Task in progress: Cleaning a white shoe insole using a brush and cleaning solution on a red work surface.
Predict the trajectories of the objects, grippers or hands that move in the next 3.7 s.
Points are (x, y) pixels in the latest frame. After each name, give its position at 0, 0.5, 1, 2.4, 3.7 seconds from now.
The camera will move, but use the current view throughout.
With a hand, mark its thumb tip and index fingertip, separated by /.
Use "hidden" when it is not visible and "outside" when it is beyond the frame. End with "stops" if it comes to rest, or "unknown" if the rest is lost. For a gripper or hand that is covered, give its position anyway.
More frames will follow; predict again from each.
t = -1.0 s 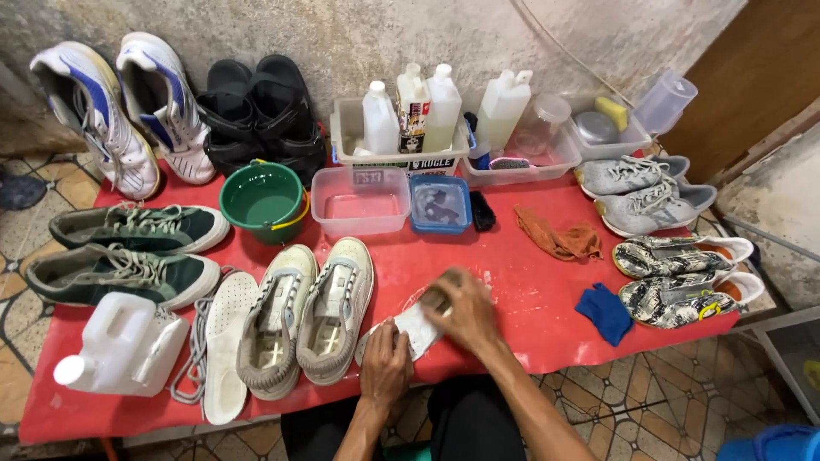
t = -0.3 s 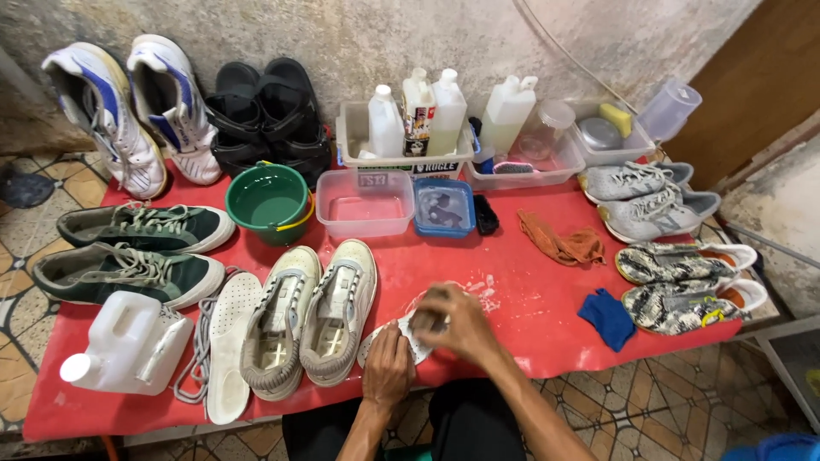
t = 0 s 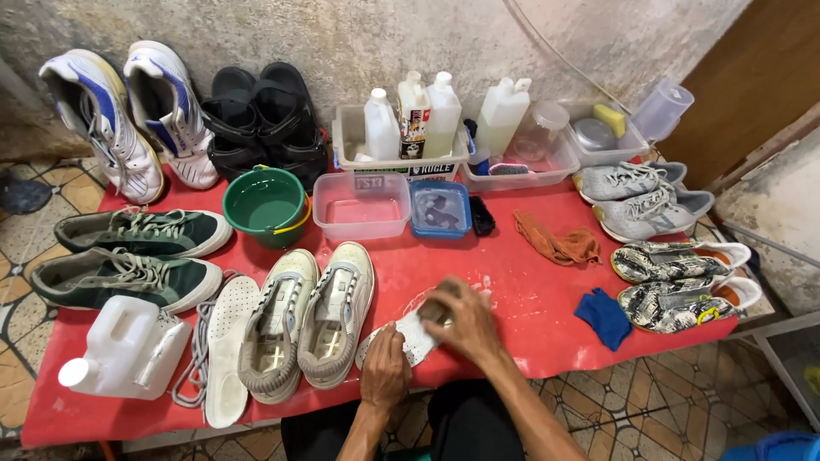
small brown scrub brush: (436, 310) (453, 319) (475, 316) (443, 356) (445, 315)
right hand: (418, 331)/(421, 303) (434, 335)/(441, 308) (460, 332)/(473, 305) (430, 376)/(441, 344) (433, 318)/(440, 292)

